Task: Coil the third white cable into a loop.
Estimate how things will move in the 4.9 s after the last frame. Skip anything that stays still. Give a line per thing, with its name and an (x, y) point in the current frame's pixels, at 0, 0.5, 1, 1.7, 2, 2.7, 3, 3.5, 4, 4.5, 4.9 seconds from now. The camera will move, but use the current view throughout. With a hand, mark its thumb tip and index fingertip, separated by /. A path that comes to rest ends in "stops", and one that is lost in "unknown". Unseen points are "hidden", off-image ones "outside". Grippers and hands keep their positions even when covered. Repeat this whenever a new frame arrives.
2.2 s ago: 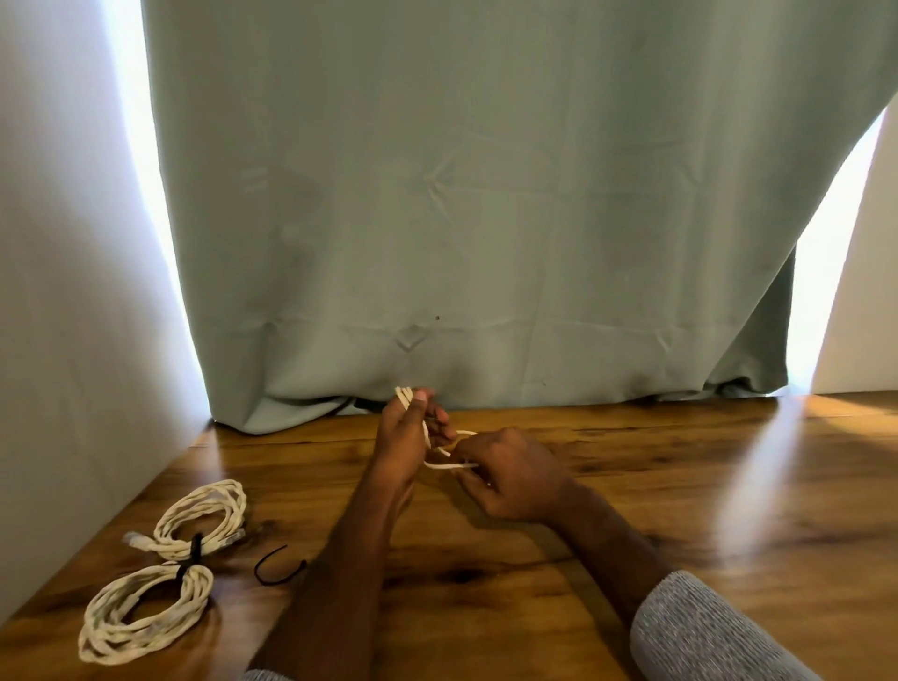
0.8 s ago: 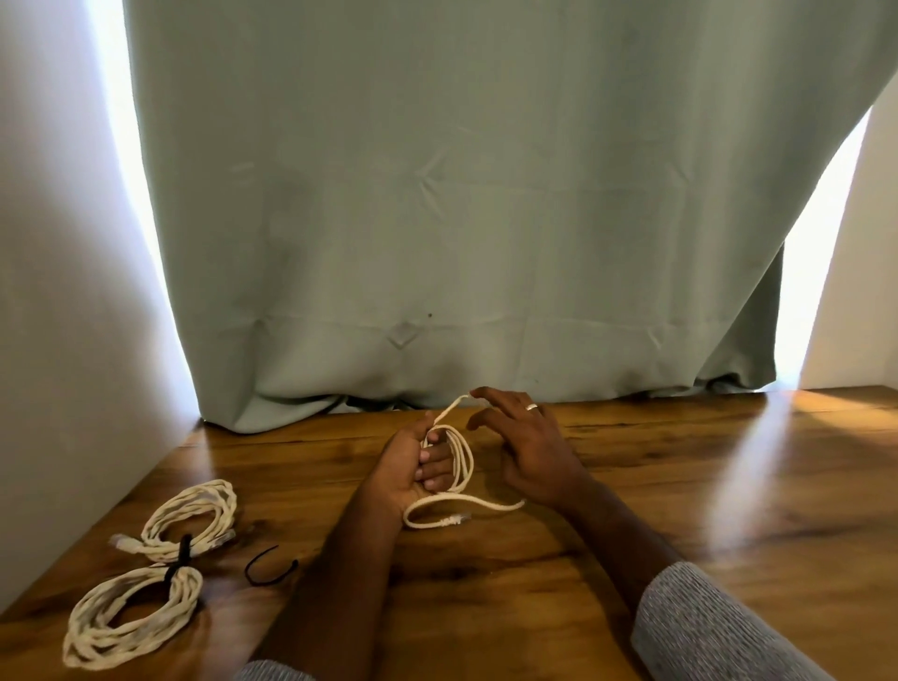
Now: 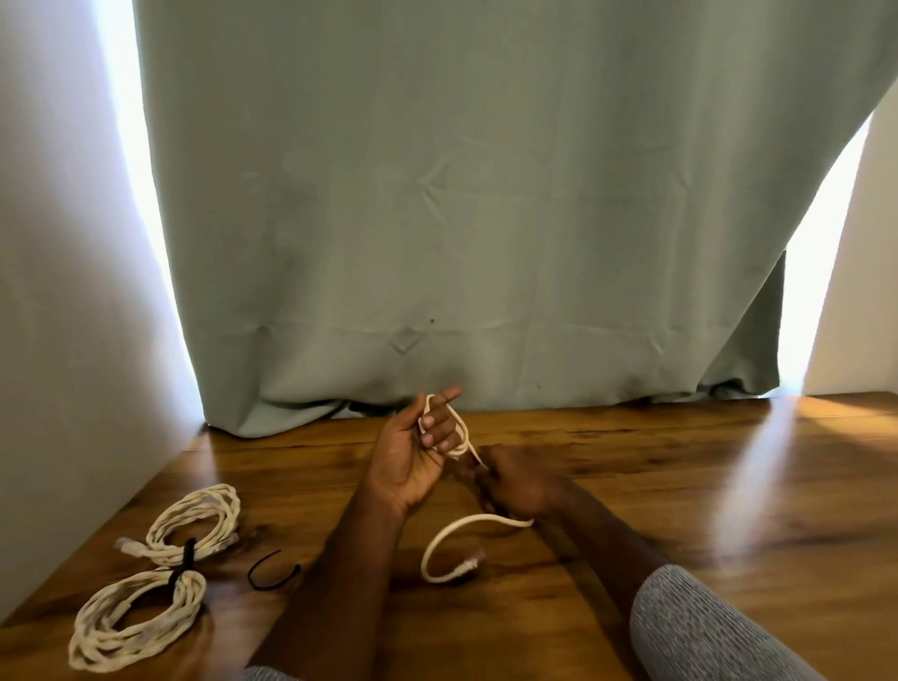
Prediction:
white cable: (453, 433) (422, 429) (449, 418) (477, 455) (477, 460) (474, 454) (470, 449) (457, 423) (436, 428) (415, 427) (433, 416)
left hand: (429, 394)/(463, 392) (408, 395)/(433, 387) (469, 416)/(471, 434) (455, 398)/(471, 456) (474, 434)/(476, 443) (450, 404)/(455, 441) (451, 401)/(461, 436) (421, 384)/(449, 401) (424, 393)/(438, 386) (409, 394)/(410, 405) (448, 412)/(461, 419)
right hand: (470, 465)/(471, 481) (462, 506)/(445, 496) (475, 464)/(459, 482) (460, 438)/(465, 427) (470, 420)/(460, 424) (481, 397)/(469, 435) (473, 391)/(472, 425) (499, 417)/(488, 421) (462, 478)/(456, 459) (431, 483)/(437, 490) (441, 449)/(441, 436)

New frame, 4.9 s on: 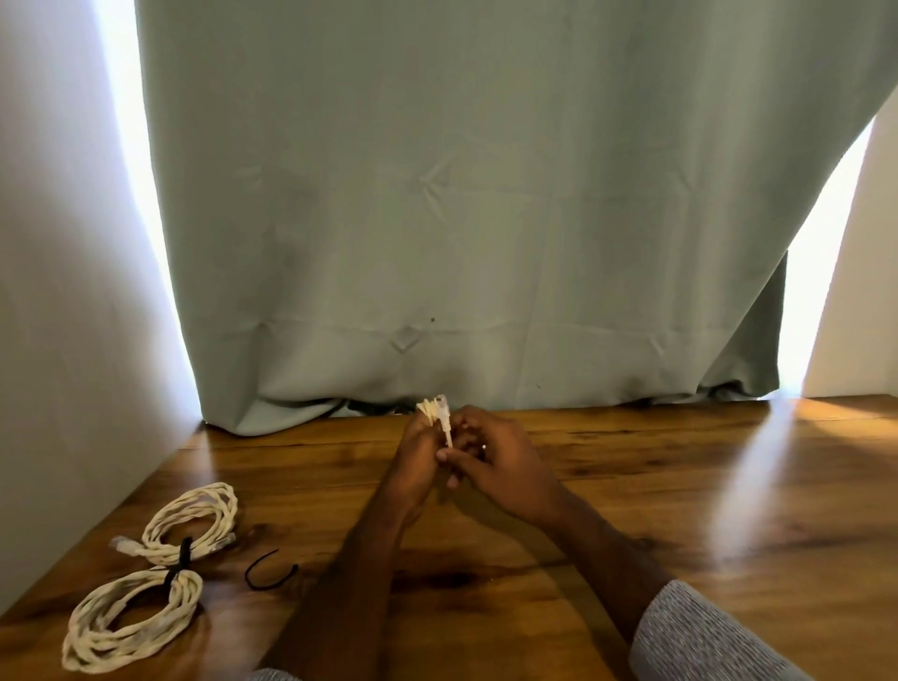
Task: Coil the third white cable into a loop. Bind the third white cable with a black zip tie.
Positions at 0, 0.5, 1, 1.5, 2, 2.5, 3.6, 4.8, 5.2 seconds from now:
white cable: (434, 416) (475, 460) (480, 458) (483, 458) (477, 475) (408, 470) (332, 468) (363, 465) (376, 473)
black zip tie: (269, 573) (269, 573) (269, 573) (269, 573) (269, 573) (269, 573) (376, 472) (395, 461) (404, 465)
left hand: (448, 412)/(462, 420) (466, 410)/(481, 463) (496, 429)/(501, 447) (473, 413)/(488, 449) (471, 422)/(482, 456) (401, 416)/(415, 445) (303, 435)/(318, 452) (370, 448)/(376, 440) (383, 458)/(386, 452)
right hand: (441, 449)/(441, 436) (474, 432)/(469, 430) (508, 388)/(493, 431) (506, 393)/(496, 432) (482, 406)/(477, 452) (426, 397)/(409, 443) (389, 475)/(381, 481) (414, 454)/(405, 457) (427, 453)/(418, 461)

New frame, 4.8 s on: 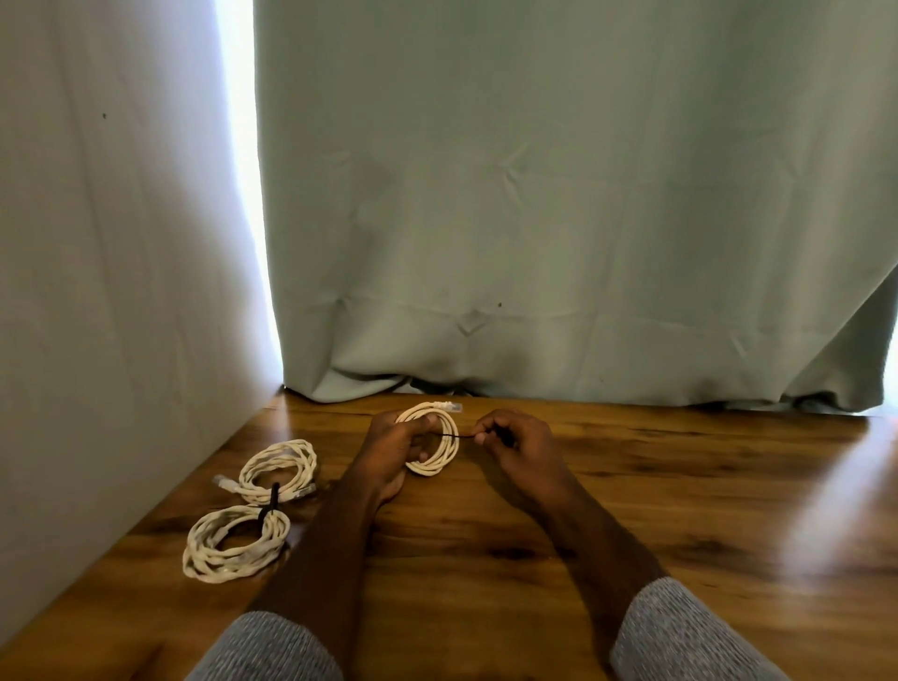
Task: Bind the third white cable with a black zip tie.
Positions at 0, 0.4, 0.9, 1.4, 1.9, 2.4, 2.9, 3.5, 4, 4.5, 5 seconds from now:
white cable: (428, 438) (439, 447) (446, 443) (449, 435) (459, 435) (456, 445) (469, 458) (485, 464) (491, 461) (495, 462) (498, 466)
black zip tie: (460, 437) (468, 441) (458, 418) (454, 397) (455, 399) (455, 400) (472, 409) (500, 411) (505, 412) (506, 421) (506, 421)
left hand: (435, 422)/(441, 416) (447, 434)/(450, 428) (445, 400)/(449, 418) (438, 401)/(453, 407) (451, 398)/(466, 413) (449, 403)/(461, 422) (468, 413)/(483, 429) (492, 430)/(490, 434) (499, 430)/(497, 424) (503, 434)/(503, 423) (500, 429)/(506, 427)
right hand: (478, 432)/(470, 433) (490, 433)/(481, 439) (471, 430)/(465, 429) (457, 439)/(450, 429) (468, 426)/(477, 422) (473, 422)/(466, 417) (471, 428)/(469, 421) (491, 420)/(489, 418) (497, 423)/(494, 420) (509, 427)/(510, 418) (508, 430)/(511, 417)

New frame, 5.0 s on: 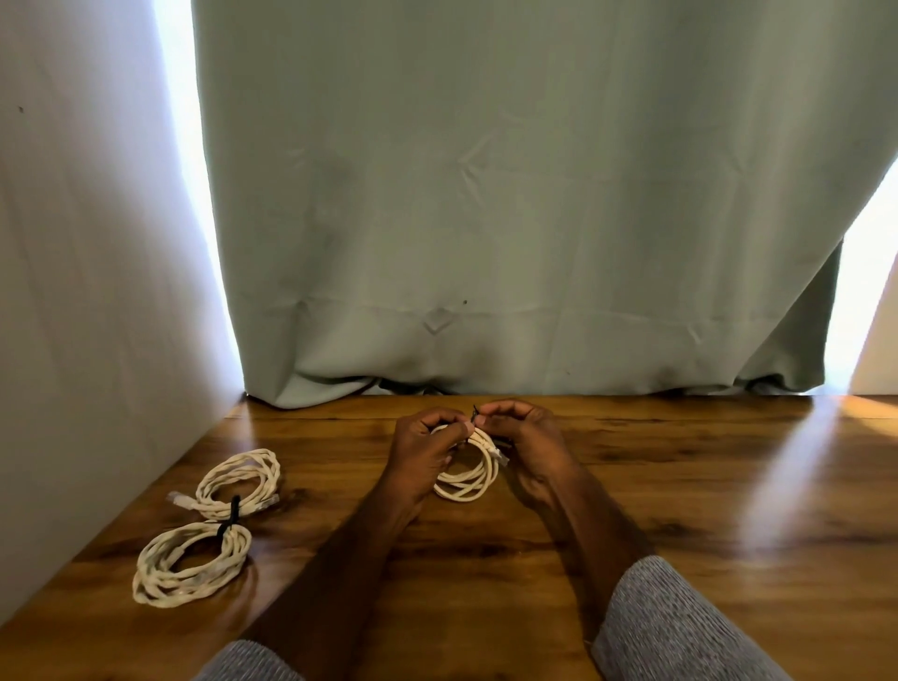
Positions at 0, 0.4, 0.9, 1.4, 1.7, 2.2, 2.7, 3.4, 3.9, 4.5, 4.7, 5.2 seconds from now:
white cable: (466, 463) (465, 465) (462, 468) (462, 470) (459, 471) (455, 474) (456, 470) (475, 459) (467, 463) (471, 465) (479, 468) (487, 461)
black zip tie: (473, 418) (472, 422) (466, 426) (465, 429) (463, 429) (461, 430) (468, 420) (488, 412) (474, 418) (483, 420) (494, 425) (492, 418)
left hand: (467, 426)/(472, 424) (466, 425)/(472, 427) (463, 425)/(469, 427) (462, 427)/(468, 428) (460, 426)/(467, 430) (455, 427)/(462, 434) (468, 425)/(463, 418) (488, 436)/(485, 419) (475, 425)/(477, 424) (482, 437)/(481, 430) (496, 442)/(486, 439) (486, 422)/(488, 413)
right hand: (475, 427)/(478, 414) (476, 433)/(475, 418) (471, 433)/(471, 418) (469, 432)/(470, 419) (466, 430)/(466, 417) (466, 433)/(465, 414) (468, 415)/(460, 413) (495, 394)/(489, 403) (473, 421)/(473, 405) (481, 416)/(476, 426) (488, 419)/(485, 428) (493, 404)/(492, 412)

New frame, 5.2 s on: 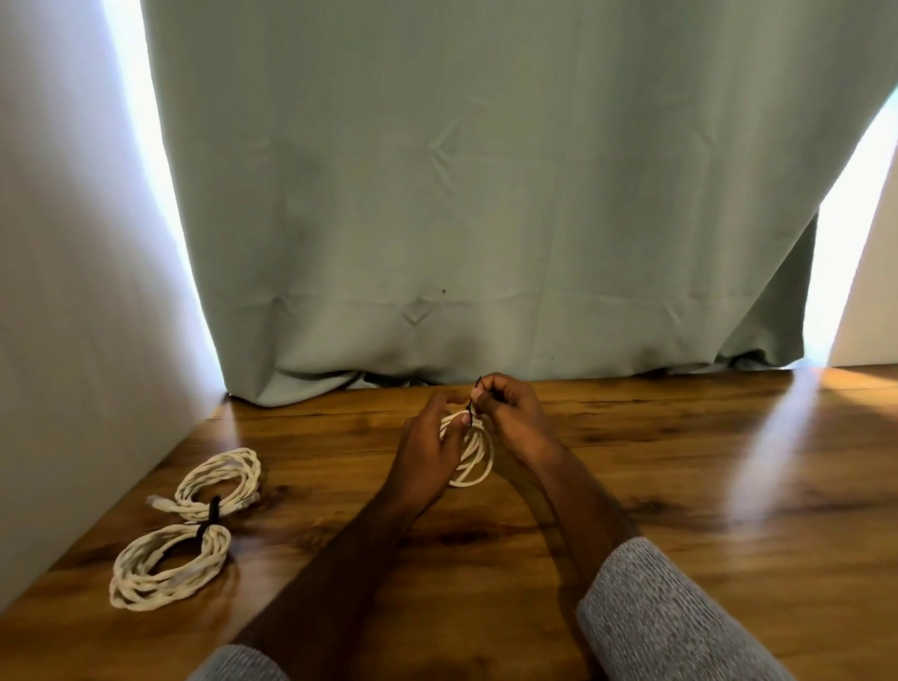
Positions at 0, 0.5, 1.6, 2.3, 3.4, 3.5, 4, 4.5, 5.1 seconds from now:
white cable: (467, 449) (465, 451) (456, 454) (453, 458) (447, 459) (447, 459) (448, 462) stops
black zip tie: (471, 406) (466, 408) (460, 413) (460, 424) (455, 427) (455, 426) (460, 429) stops
left hand: (465, 410)/(467, 401) (457, 411)/(467, 400) (455, 422)/(462, 414) (455, 425)/(462, 420) (450, 430)/(456, 426) (449, 430)/(456, 424) (454, 432)/(461, 428) (455, 435)/(464, 431) (455, 436)/(463, 440)
right hand: (473, 392)/(471, 400) (473, 390)/(470, 398) (465, 406)/(460, 399) (465, 418)/(461, 420) (459, 425)/(457, 425) (464, 426)/(455, 424) (465, 429)/(460, 422) stops

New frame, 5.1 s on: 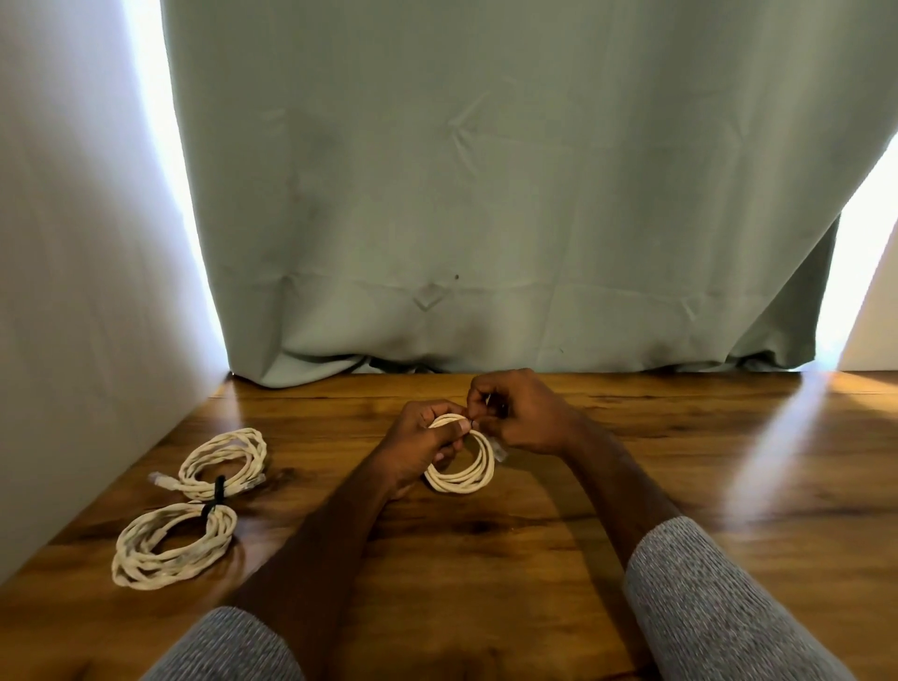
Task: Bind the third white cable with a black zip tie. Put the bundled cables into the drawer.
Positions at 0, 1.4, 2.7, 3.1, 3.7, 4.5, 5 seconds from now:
white cable: (460, 455) (467, 462) (309, 512) (313, 511) (297, 505) (640, 609) outside
black zip tie: (471, 421) (457, 424) (320, 476) (323, 482) (303, 477) (666, 580) outside
white cable coil with black strap: (174, 545) (174, 545) (174, 545) (174, 545) (174, 536) (497, 556) outside
left hand: (466, 424)/(474, 429) (466, 433)/(473, 437) (185, 434)/(188, 446) (134, 512)/(101, 546) (142, 538)/(116, 552) (475, 566)/(464, 582) outside
right hand: (477, 424)/(471, 417) (462, 418)/(457, 417) (326, 474)/(339, 472) (331, 483)/(340, 482) (318, 477)/(321, 478) (687, 592)/(703, 622) outside

